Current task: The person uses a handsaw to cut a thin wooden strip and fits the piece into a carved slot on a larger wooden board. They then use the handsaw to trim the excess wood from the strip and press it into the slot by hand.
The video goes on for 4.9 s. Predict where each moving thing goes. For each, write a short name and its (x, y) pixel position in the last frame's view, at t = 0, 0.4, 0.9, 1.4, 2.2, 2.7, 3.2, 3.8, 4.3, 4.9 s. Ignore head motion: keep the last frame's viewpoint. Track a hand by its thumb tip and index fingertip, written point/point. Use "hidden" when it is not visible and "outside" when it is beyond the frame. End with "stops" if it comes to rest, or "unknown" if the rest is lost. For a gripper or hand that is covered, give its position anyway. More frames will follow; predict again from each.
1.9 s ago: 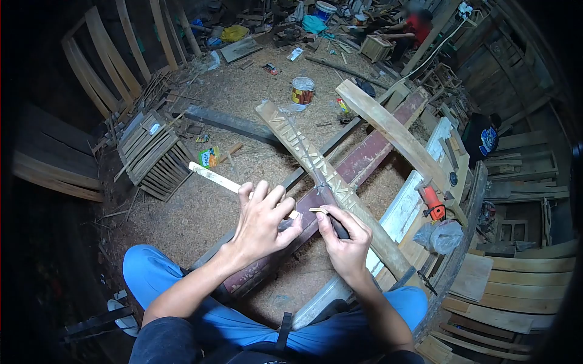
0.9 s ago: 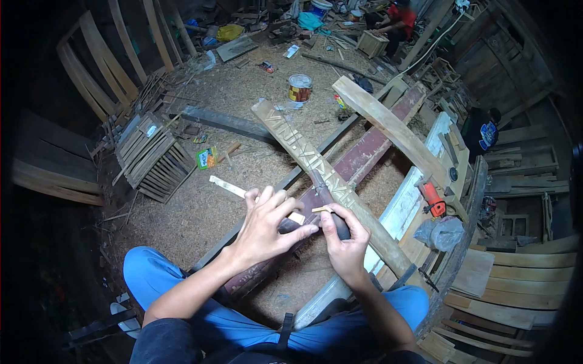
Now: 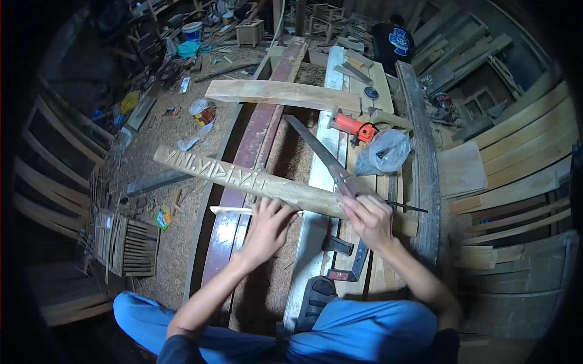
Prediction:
handsaw with dark brown handle: (332, 166) (344, 190) (337, 181) (340, 179) stops
long thin wooden strip: (248, 211) (301, 211) (303, 206) (313, 200) stops
small wooden piece: (342, 204) hidden hidden hidden (280, 180) (266, 176) stops
left hand: (293, 218)/(296, 207) (332, 205)/(333, 197) (330, 198)/(332, 189) (328, 196)/(326, 187) (259, 190)/(260, 185) (257, 187)/(257, 179) (260, 186)/(259, 178) (261, 189)/(259, 181) stops
right hand: (344, 208)/(342, 200) (352, 216)/(351, 209) (345, 204)/(346, 199) (346, 199)/(349, 195) (281, 179)/(281, 175) (269, 177)/(271, 171) stops

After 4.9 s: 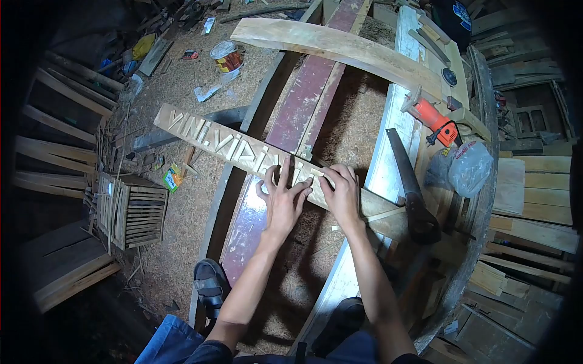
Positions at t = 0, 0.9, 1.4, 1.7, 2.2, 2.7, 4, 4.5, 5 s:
long thin wooden strip: (373, 217) (373, 217) (373, 217) (373, 217) (373, 217) (373, 217) (373, 217) (373, 217) (392, 226)
small wooden piece: (315, 172) (317, 173) (321, 174) (321, 173) (317, 173) (317, 174) (317, 173) (371, 201) (391, 211)
right hand: (321, 176)/(324, 168) (321, 195)/(328, 173) (319, 195)/(323, 172) (320, 196)/(321, 173) (321, 195)/(327, 167) (321, 206)/(328, 176) (320, 183)/(328, 165) (374, 207)/(380, 200) (390, 217)/(395, 212)

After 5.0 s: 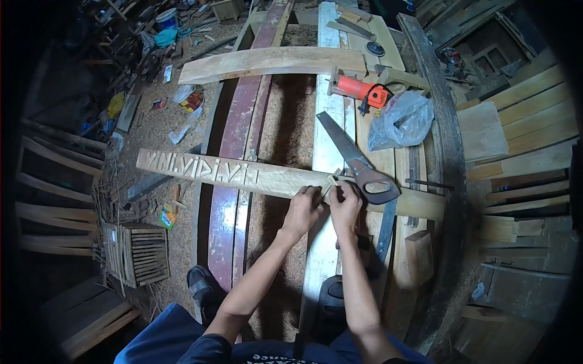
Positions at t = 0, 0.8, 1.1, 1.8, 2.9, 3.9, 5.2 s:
handsaw with dark brown handle: (353, 158) (353, 158) (353, 158) (353, 158) (353, 158) (355, 162) (149, 176)
long thin wooden strip: (325, 188) (221, 200) (218, 240) (87, 288) (117, 280) (326, 204) (48, 300)
small wooden piece: (332, 180) (237, 166) (230, 176) (170, 197) (213, 205) (331, 193) (122, 208)
left hand: (317, 204)/(318, 187) (223, 179)/(225, 163) (220, 178)/(229, 172) (165, 205)/(183, 194) (204, 218)/(208, 205) (329, 194)/(329, 196) (117, 211)/(142, 212)
right hand: (333, 186)/(337, 181) (243, 174)/(249, 170) (233, 185)/(236, 179) (168, 203)/(170, 192) (216, 202)/(218, 190) (358, 191)/(370, 177) (183, 261)/(153, 226)

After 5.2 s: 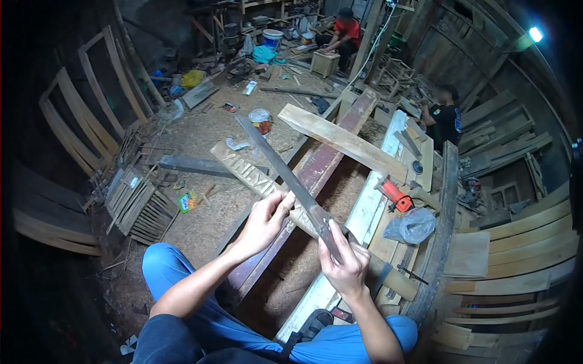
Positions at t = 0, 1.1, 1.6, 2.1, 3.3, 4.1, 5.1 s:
handsaw with dark brown handle: (296, 187) (265, 186) (274, 188) (275, 203) (280, 196) (316, 197) (280, 197)
long thin wooden strip: (273, 214) hidden hidden (267, 219) hidden (209, 174) hidden
left hand: (293, 197)/(295, 204) (272, 197)/(274, 196) (279, 195)/(281, 199) (281, 212)/(285, 215) (288, 206)/(290, 204) (235, 164)/(237, 174) (271, 191)/(274, 193)
right hand: (324, 238)/(331, 217) (294, 229)/(301, 208) (302, 226)/(306, 200) (312, 239)/(312, 214) (311, 236)/(315, 215) (329, 229)/(335, 210) (312, 239)/(315, 218)

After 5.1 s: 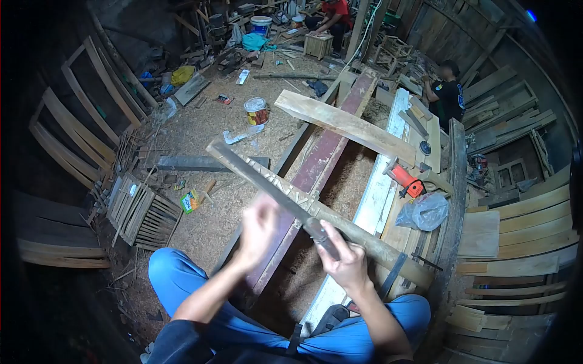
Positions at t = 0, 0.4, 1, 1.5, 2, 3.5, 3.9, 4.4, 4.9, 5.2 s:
handsaw with dark brown handle: (284, 200) (303, 185) (283, 200) (278, 197) (324, 193) (273, 202) (277, 208) (348, 208) (375, 228) (374, 228)
long thin wooden strip: hidden hidden (239, 242) (240, 245) (204, 181) (239, 245) (241, 249) (285, 261) (313, 267) (318, 269)
small wooden piece: hidden hidden hidden hidden (232, 168) hidden hidden (306, 217) (330, 229) (343, 235)
left hand: (273, 197)/(277, 198) (274, 191)/(271, 199) (289, 207)/(290, 205) (291, 212)/(293, 209) (224, 169)/(229, 182) (288, 215)/(290, 210) (290, 220)/(290, 218) (313, 214)/(303, 232) (348, 235)/(340, 244) (351, 237)/(342, 247)
right hand: (323, 243)/(326, 221) (332, 232)/(339, 210) (319, 241)/(323, 218) (316, 239)/(319, 215) (342, 234)/(348, 216) (315, 244)/(316, 219) (319, 245)/(320, 221) (359, 236)/(367, 222) (376, 246)/(381, 235) (375, 246)/(380, 234)

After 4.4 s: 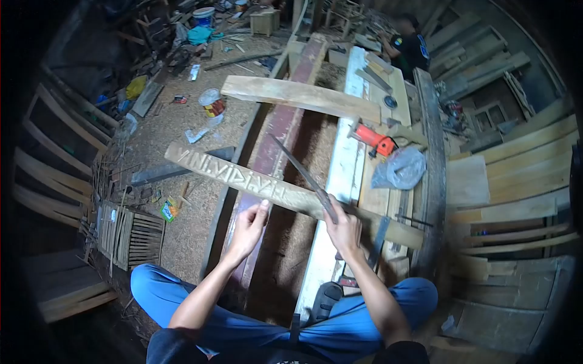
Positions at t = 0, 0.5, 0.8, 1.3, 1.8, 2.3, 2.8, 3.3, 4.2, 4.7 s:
handsaw with dark brown handle: (312, 182) (349, 196) stops
long thin wooden strip: (252, 254) (288, 251) (293, 253) (346, 219) (380, 234) (374, 235) (370, 218) (348, 225) (312, 216) (322, 219)
small wooden piece: (265, 203) (295, 209) (311, 213) (334, 217) (342, 217) (342, 217) hidden hidden hidden hidden
dark sanding block: hidden (351, 252) (351, 252) (356, 255) (361, 259) (358, 250) (343, 226) (258, 197) (243, 196) (247, 198)
left hand: (265, 200)/(261, 221) (317, 210)/(311, 222) (321, 213)/(315, 225) (342, 213)/(336, 210) (360, 256)/(356, 237) (350, 256)/(360, 241) (342, 235)/(334, 228) (251, 187)/(256, 172) (229, 195)/(232, 177) (232, 194)/(238, 178)
right hand: (326, 211)/(331, 194) (352, 215)/(356, 202) (351, 216)/(354, 202) (350, 225)/(353, 217) (380, 230)/(381, 224) (376, 239)/(376, 232) (372, 220)/(372, 213) (284, 204)/(282, 186) (252, 203)/(256, 200) (260, 203)/(263, 198)

